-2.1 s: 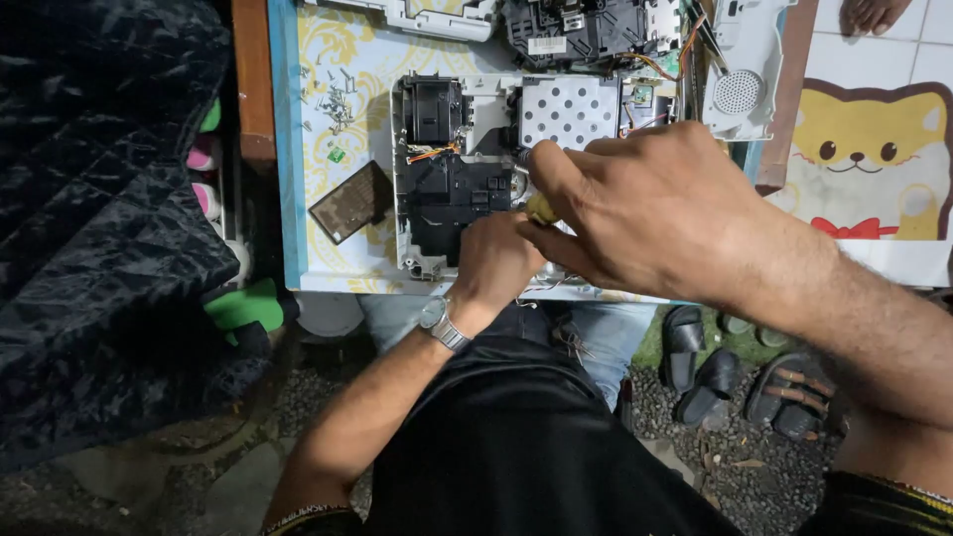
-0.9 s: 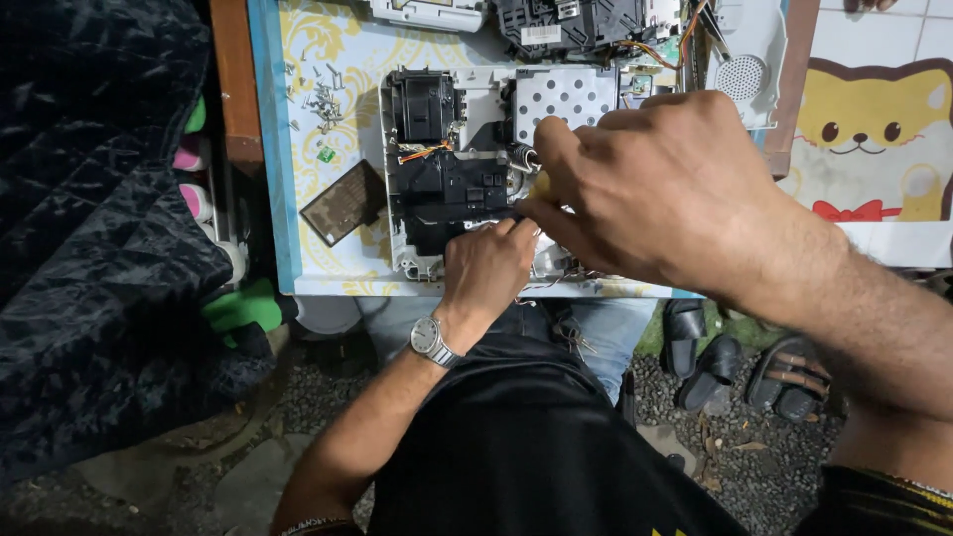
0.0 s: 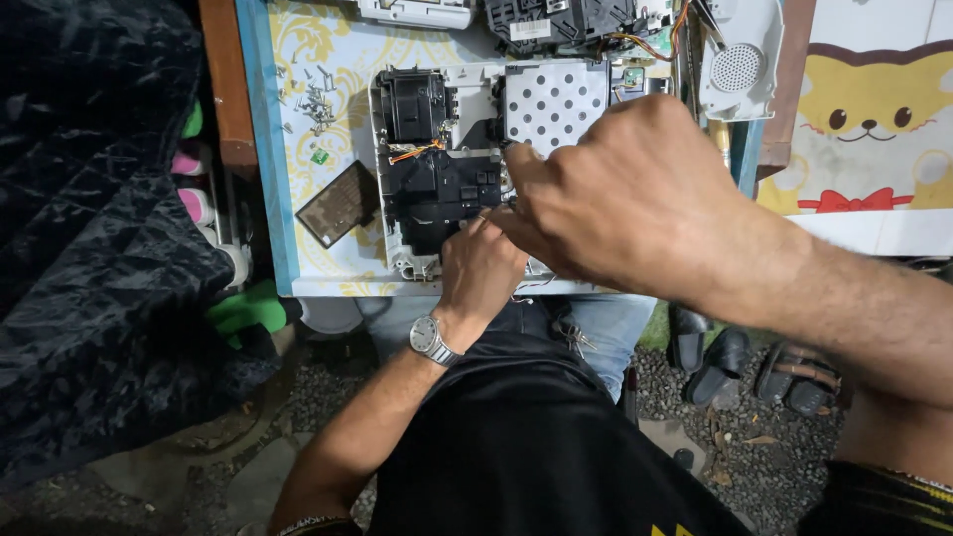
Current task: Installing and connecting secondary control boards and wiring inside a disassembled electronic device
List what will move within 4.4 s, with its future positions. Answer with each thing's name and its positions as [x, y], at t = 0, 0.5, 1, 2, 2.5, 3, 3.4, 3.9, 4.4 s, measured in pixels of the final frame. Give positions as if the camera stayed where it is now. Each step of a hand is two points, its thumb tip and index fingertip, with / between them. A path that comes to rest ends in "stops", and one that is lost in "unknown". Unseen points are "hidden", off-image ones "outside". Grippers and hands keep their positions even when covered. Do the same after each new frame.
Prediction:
yellow-handled screwdriver: hidden hidden [555, 192] [766, 160] [742, 186] [690, 186] [683, 175] [681, 183] hidden
left hand: [518, 235]/[521, 242] [524, 231]/[516, 245] [530, 228]/[518, 244] [547, 224]/[532, 227] [547, 225]/[551, 202] [543, 212]/[540, 210] [527, 217]/[539, 212] [517, 228]/[542, 211] [526, 232]/[513, 234]
right hand: [544, 186]/[585, 183] [568, 198]/[559, 196] [542, 201]/[561, 178] [801, 198]/[820, 201] [725, 236]/[761, 223] [687, 227]/[699, 200] [670, 225]/[673, 195] [668, 216]/[682, 194] [568, 221]/[573, 213]

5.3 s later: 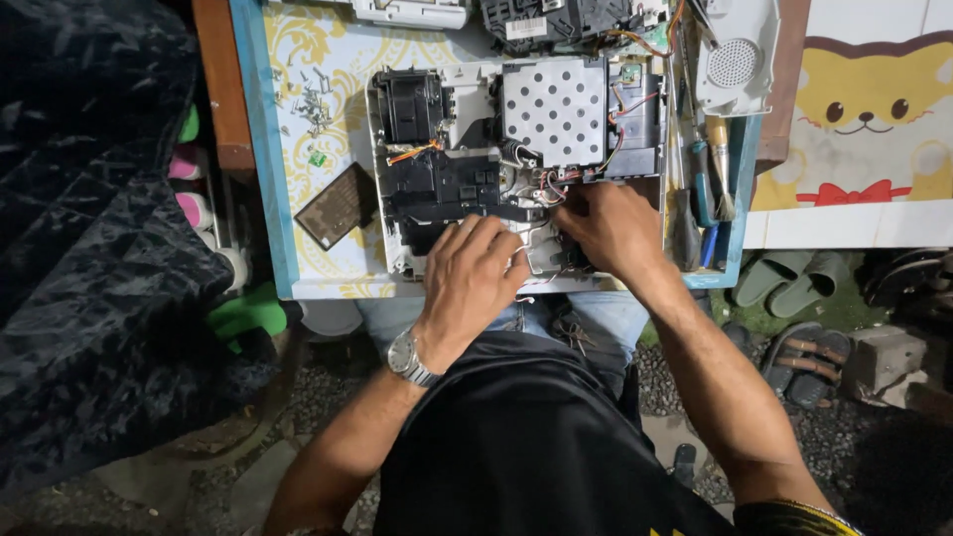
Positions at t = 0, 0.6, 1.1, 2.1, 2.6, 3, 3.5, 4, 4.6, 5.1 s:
left hand: [519, 249]/[514, 251] [498, 243]/[485, 249] [486, 231]/[488, 233] [484, 235]/[491, 234] [470, 244]/[479, 231] [484, 254]/[486, 256] [490, 230]/[507, 198] [494, 214]/[507, 196] [507, 188]/[498, 185] [507, 185]/[498, 181]
right hand: [549, 215]/[566, 217] [553, 221]/[561, 215] [552, 225]/[560, 218] [531, 239]/[539, 228] [531, 233]/[547, 234] [536, 237]/[551, 236] [574, 225]/[577, 221] [568, 226]/[573, 224] [558, 233]/[570, 230] [561, 234]/[571, 231]

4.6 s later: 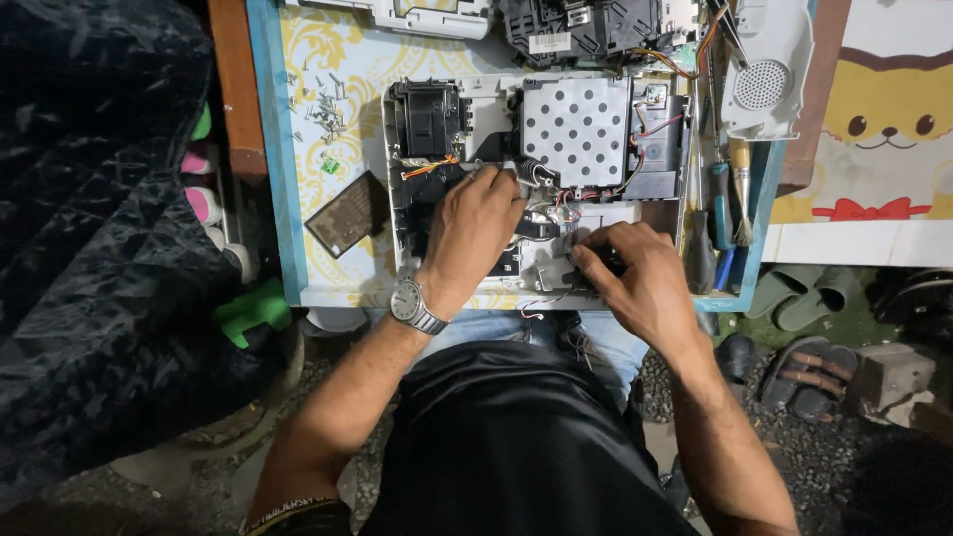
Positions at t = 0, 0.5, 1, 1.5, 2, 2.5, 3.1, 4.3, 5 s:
left hand: [519, 201]/[511, 198] [519, 198]/[511, 194] [521, 200]/[516, 189] [520, 198]/[518, 181] [519, 201]/[508, 193] [514, 203]/[512, 192] [506, 216]/[511, 223] [488, 220]/[504, 211] [507, 241]/[517, 215]
right hand: [570, 252]/[582, 248] [573, 253]/[583, 249] [572, 253]/[582, 250] [553, 256]/[536, 225] [549, 257]/[537, 232] [554, 252]/[537, 230] [550, 250]/[540, 237] [553, 246]/[528, 218] [548, 246]/[528, 223]

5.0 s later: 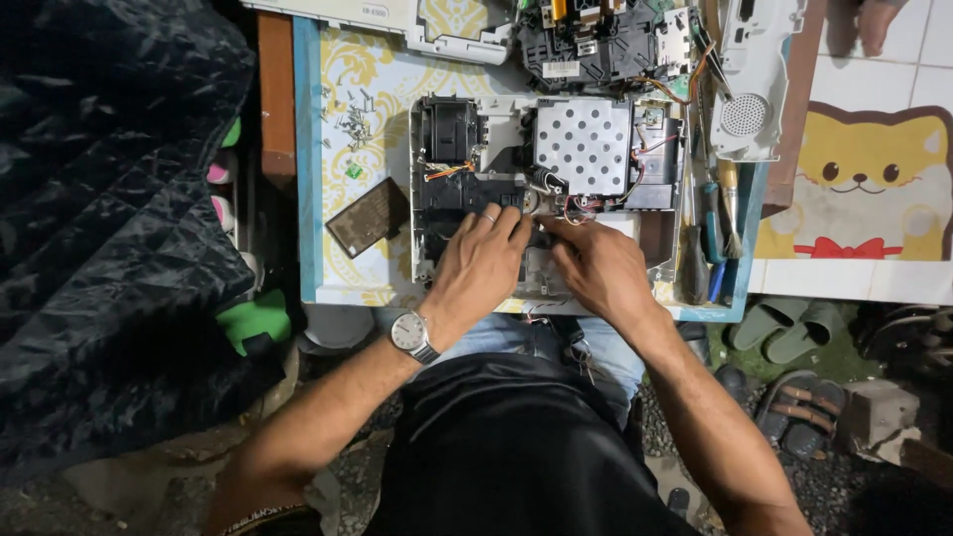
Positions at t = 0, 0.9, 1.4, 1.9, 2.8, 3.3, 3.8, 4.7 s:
left hand: [517, 245]/[527, 221] [507, 249]/[522, 223] [508, 249]/[526, 224] [422, 230]/[409, 197] [345, 141]/[342, 129] [307, 67]/[334, 67] [339, 81]/[323, 96] [534, 189]/[532, 180]
right hand: [556, 249]/[538, 229] [556, 251]/[541, 218] [546, 258]/[540, 217] [555, 274]/[549, 256] [736, 240]/[739, 217] [702, 258]/[717, 242] [699, 266]/[697, 257] [659, 285]/[672, 243]

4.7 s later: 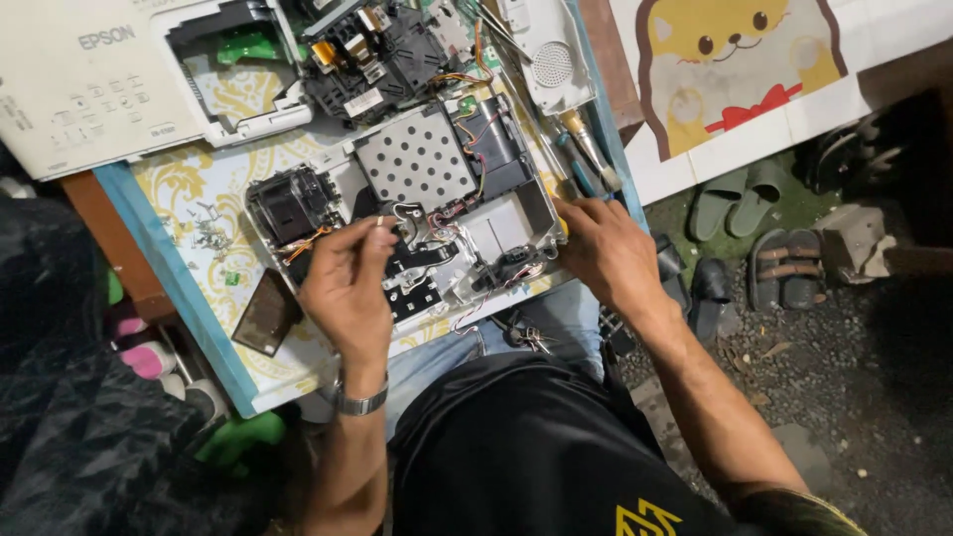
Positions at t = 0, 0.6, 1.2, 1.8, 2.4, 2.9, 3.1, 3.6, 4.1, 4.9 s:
yellow-handled screwdriver: [557, 205] [623, 161] [578, 232] [516, 262] [507, 260] [487, 266] [486, 267] [359, 168] [303, 149] [296, 153]
small screw: [383, 222] [321, 249] [392, 276] [365, 282] [366, 289] [360, 284] [365, 287] [218, 226] [255, 204] [255, 204]
left hand: [380, 235]/[373, 228] [325, 255]/[326, 251] [380, 284]/[376, 283] [363, 291]/[366, 280] [361, 299]/[366, 287] [356, 292]/[364, 281] [360, 295]/[370, 287] [258, 285]/[205, 232] [231, 322]/[236, 285] [238, 316]/[253, 286]
right hand: [561, 249]/[554, 207] [681, 187]/[679, 168] [663, 259]/[678, 229] [584, 251]/[604, 229] [571, 243]/[597, 220] [550, 264]/[586, 248] [551, 270]/[570, 241] [406, 133]/[426, 93] [304, 125]/[302, 90] [296, 124]/[291, 95]

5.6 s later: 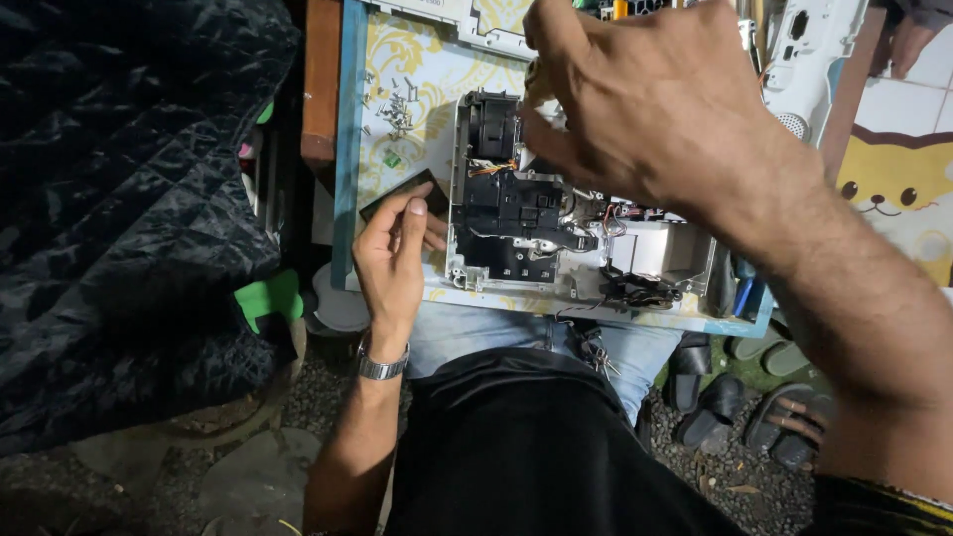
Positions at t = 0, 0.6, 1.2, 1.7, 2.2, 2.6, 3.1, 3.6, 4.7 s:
yellow-handled screwdriver: [539, 86] [540, 95] [543, 87] [546, 80] [545, 83] [546, 69] [696, 53] [800, 176] [789, 173]
left hand: [418, 206]/[432, 188] [421, 223]/[431, 204] [540, 291]/[521, 233] [563, 285]/[527, 229] [565, 284]/[531, 227] [564, 285]/[529, 230] [464, 192]/[465, 183] [508, 116]/[452, 107] [512, 133]/[459, 112]
right hand: [521, 109]/[579, 32] [530, 96]/[600, 45] [498, 110]/[566, 62] [548, 91]/[579, 35] [545, 108]/[563, 14] [552, 89]/[575, 18] [695, 30]/[748, 12] [803, 216]/[793, 194] [796, 211]/[785, 202]

